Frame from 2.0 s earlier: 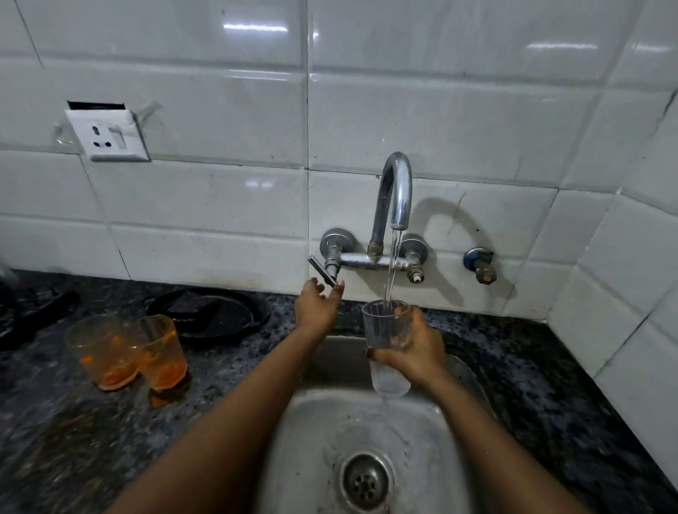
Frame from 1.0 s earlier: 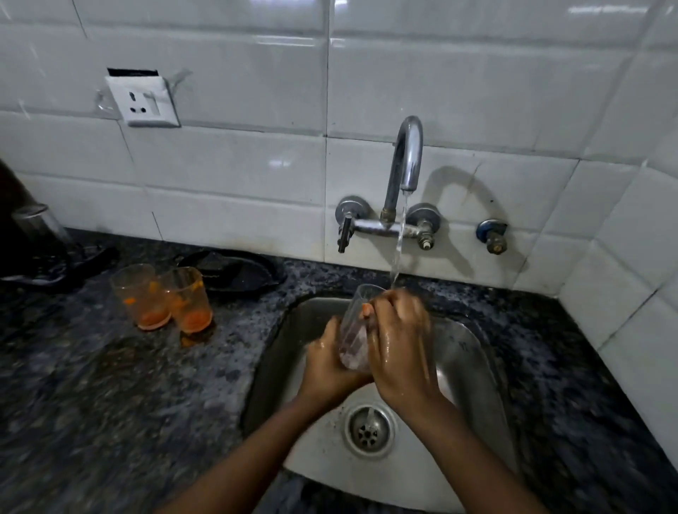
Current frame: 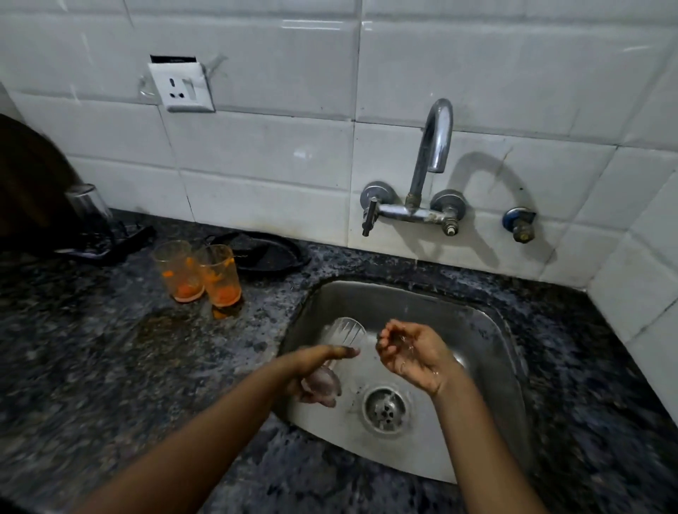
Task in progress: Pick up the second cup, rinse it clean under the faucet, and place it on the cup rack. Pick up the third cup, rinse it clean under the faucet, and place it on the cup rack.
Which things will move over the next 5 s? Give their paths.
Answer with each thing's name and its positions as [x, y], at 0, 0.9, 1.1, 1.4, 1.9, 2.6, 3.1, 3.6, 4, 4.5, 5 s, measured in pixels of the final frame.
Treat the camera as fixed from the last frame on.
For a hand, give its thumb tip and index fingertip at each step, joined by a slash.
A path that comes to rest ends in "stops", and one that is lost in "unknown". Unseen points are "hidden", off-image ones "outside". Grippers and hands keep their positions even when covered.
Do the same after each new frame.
clear ribbed glass cup: [333, 355] [351, 294] [269, 255] [103, 212] [50, 217] [52, 222] stops
glass cup with orange residue: [219, 277] [219, 277] [219, 277] [219, 277] [219, 277] [219, 277] [219, 277] [219, 277] [219, 277] [243, 284] [327, 296]
left hand: [361, 354]/[343, 364] [328, 286]/[357, 329] [221, 275]/[237, 314] [47, 296]/[43, 316] [18, 303]/[1, 301] [9, 298]/outside [13, 297]/[0, 296] [137, 330]/[131, 337] [227, 314]/[209, 299] [258, 289]/[219, 285] [340, 314]/[319, 278]
right hand: [386, 327]/[385, 330] [336, 312]/[357, 276] [247, 261]/[266, 231] [69, 218]/[84, 186] [21, 213]/[32, 193] [36, 202]/[38, 202] [4, 236]/[12, 223] [191, 303]/[187, 299] [282, 334]/[274, 334] [336, 312]/[329, 313] [369, 250]/[382, 235]

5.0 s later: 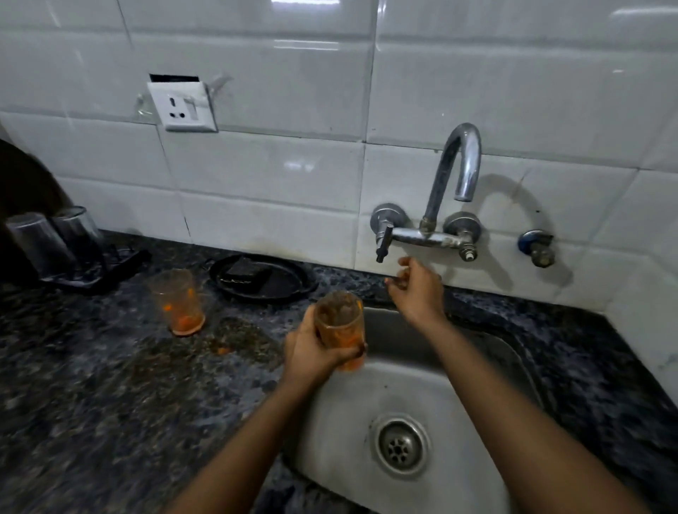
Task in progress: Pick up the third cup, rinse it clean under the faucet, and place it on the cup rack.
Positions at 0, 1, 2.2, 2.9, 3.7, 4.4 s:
glass cup with orange residue: [342, 331] [393, 363] [447, 331] [447, 313] [441, 320] [433, 329]
left hand: [359, 352]/[333, 311] [411, 383]/[388, 334] [451, 339]/[458, 328] [461, 321]/[468, 317] [423, 274]/[422, 301] [408, 291]/[435, 309]
right hand: [386, 279]/[398, 263] [437, 356]/[423, 355] [438, 345]/[436, 297] [445, 333]/[444, 286] [430, 347]/[442, 296] [427, 303]/[411, 323]

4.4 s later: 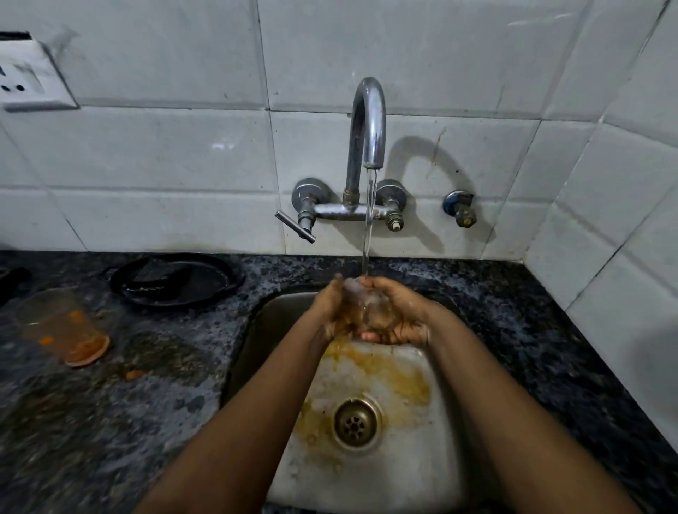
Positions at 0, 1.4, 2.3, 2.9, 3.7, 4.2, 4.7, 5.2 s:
left hand: [339, 271]/[368, 285] [392, 354]/[415, 314] [360, 268]/[367, 285] [356, 253]/[357, 273] [380, 259]/[379, 281] [380, 258]/[371, 283] [375, 260]/[372, 281] [300, 233]/[326, 256]
right hand: [356, 282]/[343, 306] [386, 308]/[376, 265] [379, 331]/[379, 281] [374, 332]/[374, 279] [361, 338]/[381, 317] [358, 338]/[379, 313] [366, 335]/[384, 298] [344, 325]/[358, 292]

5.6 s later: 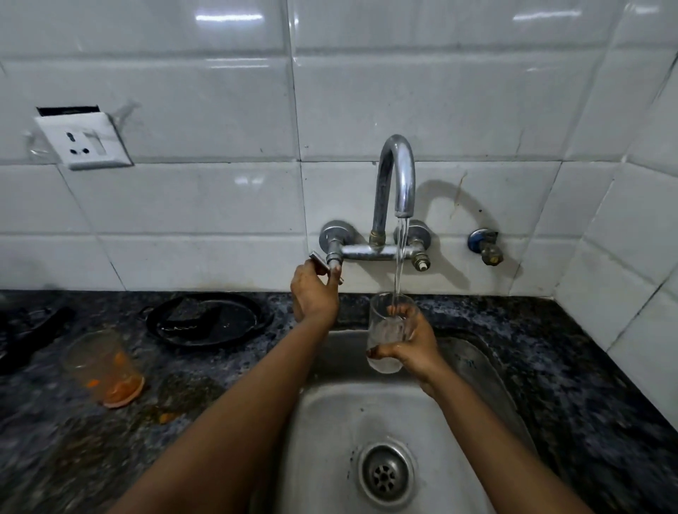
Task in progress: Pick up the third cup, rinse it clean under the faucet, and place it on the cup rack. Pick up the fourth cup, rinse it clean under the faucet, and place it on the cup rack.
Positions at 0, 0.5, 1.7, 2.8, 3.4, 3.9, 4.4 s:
glass cup with orange residue: [389, 333] [385, 353] [366, 451] outside [18, 298] [11, 294] [17, 300]
left hand: [334, 263]/[323, 269] [351, 355]/[378, 388] [389, 480]/[362, 383] outside outside outside outside
right hand: [367, 356]/[387, 308] [361, 365]/[377, 338] [399, 487]/[392, 412] outside outside/[17, 273] outside/[26, 292] outside

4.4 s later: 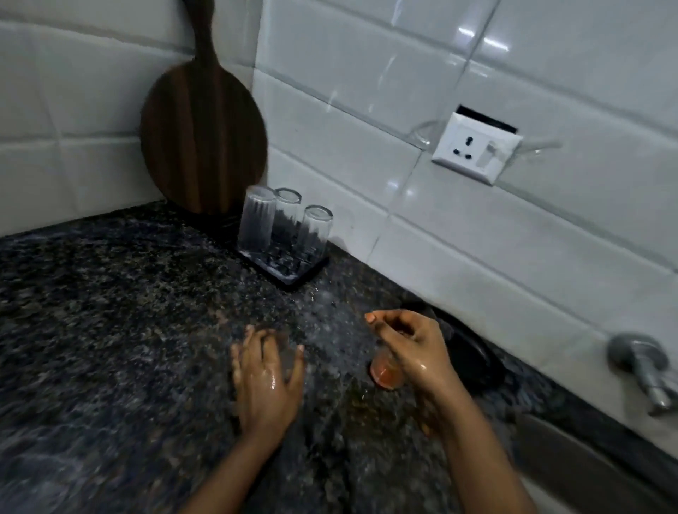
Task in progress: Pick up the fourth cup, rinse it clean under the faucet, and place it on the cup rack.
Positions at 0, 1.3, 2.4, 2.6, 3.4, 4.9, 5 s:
glass cup with orange residue: [388, 362] outside outside outside outside outside outside
left hand: [301, 350]/[276, 340] outside outside outside outside outside outside
right hand: [369, 317]/[366, 323] outside outside outside outside outside outside

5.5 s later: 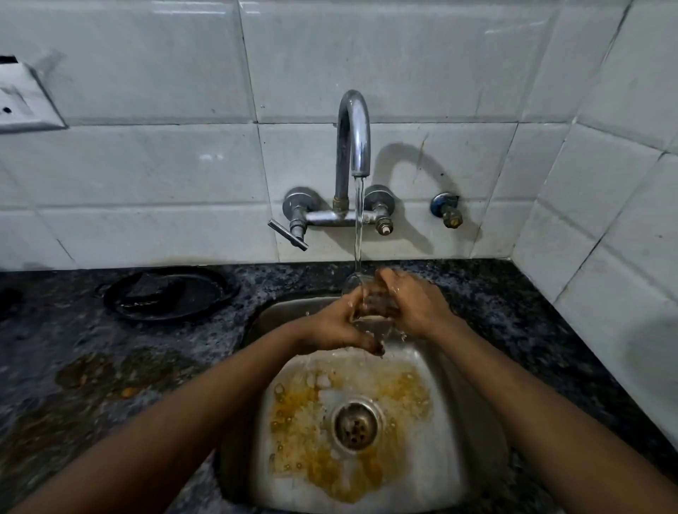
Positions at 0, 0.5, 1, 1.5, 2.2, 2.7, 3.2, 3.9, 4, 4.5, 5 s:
glass cup with orange residue: [373, 298] [369, 285] [361, 289] [365, 299] [370, 304] [378, 295] [372, 285] [367, 293] [365, 291] [373, 291] [360, 283]
left hand: [380, 352]/[392, 303] [361, 304]/[378, 294] [355, 243]/[349, 266] [368, 252]/[365, 272] [362, 262]/[360, 286] [359, 248]/[360, 274] [361, 246]/[360, 272] [371, 249]/[368, 271] [365, 250]/[365, 271] [373, 249]/[383, 274] [342, 312]/[372, 296]
right hand: [380, 311]/[378, 279] [364, 308]/[368, 270] [355, 322]/[371, 280] [367, 333]/[383, 291] [362, 336]/[363, 315] [370, 317]/[365, 312] [359, 320]/[368, 293] [358, 328]/[373, 304] [368, 325]/[383, 276] [370, 316]/[392, 274] [369, 307]/[362, 260]

